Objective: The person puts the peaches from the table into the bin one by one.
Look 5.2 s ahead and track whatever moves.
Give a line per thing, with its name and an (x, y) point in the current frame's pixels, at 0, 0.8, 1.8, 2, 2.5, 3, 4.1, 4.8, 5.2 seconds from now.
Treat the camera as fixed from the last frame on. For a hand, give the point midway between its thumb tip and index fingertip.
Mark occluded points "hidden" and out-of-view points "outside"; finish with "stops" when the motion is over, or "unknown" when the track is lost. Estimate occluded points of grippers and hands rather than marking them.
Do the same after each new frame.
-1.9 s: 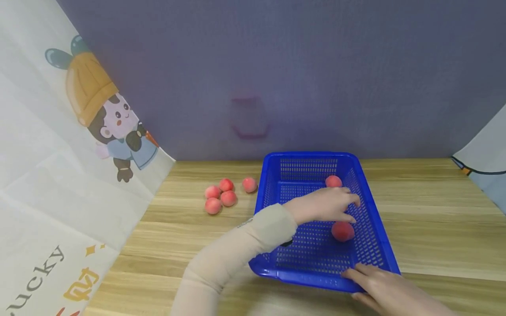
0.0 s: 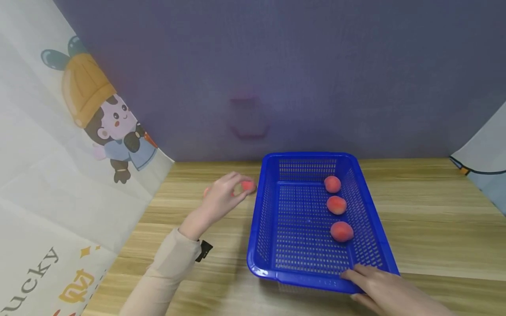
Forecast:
pink peach: (211, 207) (211, 207) (211, 207) (212, 206) (212, 207) (213, 207) (226, 191) (255, 181) (271, 177)
left hand: (253, 187) (223, 196) (217, 204) (218, 205) (220, 205) (219, 205) (232, 191) (262, 182) (279, 178)

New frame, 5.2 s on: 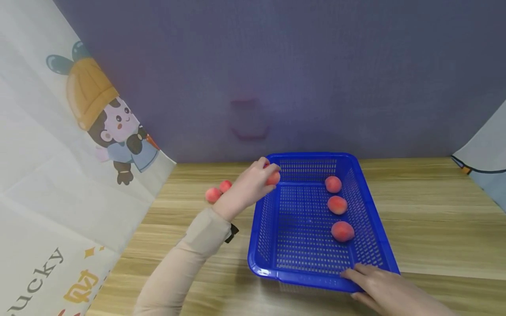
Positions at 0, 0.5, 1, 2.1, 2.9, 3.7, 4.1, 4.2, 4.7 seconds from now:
pink peach: (271, 177) (291, 179) (314, 190) (345, 219) (351, 236) (349, 251) (349, 256) stops
left hand: (279, 178) (300, 180) (323, 191) (357, 225) (362, 244) (358, 261) (360, 266) (359, 267) (358, 271)

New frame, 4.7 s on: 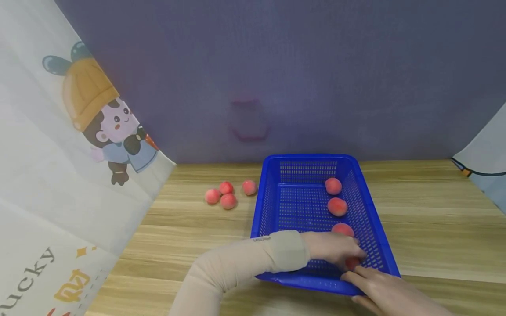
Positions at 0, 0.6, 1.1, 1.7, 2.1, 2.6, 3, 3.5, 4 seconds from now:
pink peach: (349, 261) (348, 261) (343, 261) (330, 283) stops
left hand: (359, 273) (357, 274) (358, 270) (353, 259) (345, 237) (315, 228) (288, 208) (257, 197) (242, 196)
right hand: (350, 297) (350, 298) (351, 297) (350, 297) (351, 297) outside stops

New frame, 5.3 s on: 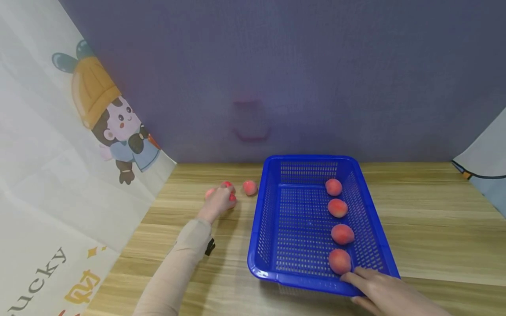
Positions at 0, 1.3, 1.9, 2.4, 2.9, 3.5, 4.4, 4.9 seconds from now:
pink peach: (229, 200) (234, 195) (247, 179) (265, 167) (289, 163) (304, 170) (309, 181) (305, 186)
left hand: (235, 197) (240, 194) (251, 183) (271, 168) (297, 163) (312, 170) (315, 180) (313, 183)

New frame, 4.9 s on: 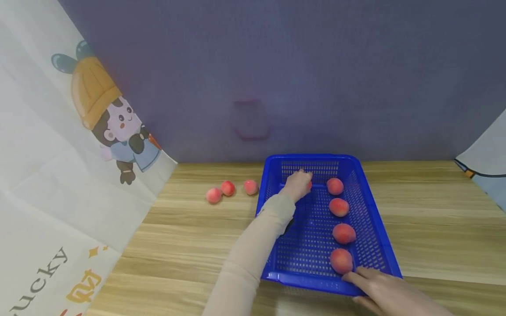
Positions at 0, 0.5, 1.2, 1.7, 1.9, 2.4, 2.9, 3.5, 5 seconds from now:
left hand: (314, 183) (312, 182) (311, 183) (311, 183) (311, 183) (318, 180) (322, 177) (309, 176) (231, 182)

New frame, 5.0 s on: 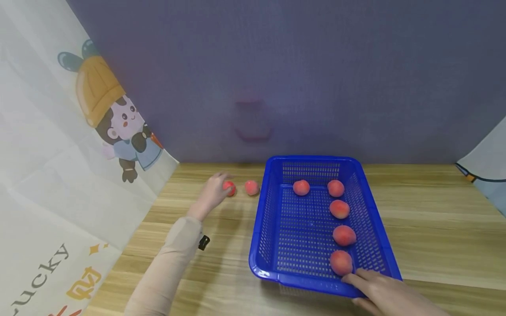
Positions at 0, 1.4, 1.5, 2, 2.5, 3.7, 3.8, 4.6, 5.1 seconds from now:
pale pink peach: hidden (215, 194) (215, 194) (215, 194) (214, 194) (235, 180) (238, 178) (269, 172) (287, 173)
left hand: (233, 182) (219, 193) (220, 193) (221, 193) (220, 194) (242, 180) (244, 179) (274, 173) (294, 174)

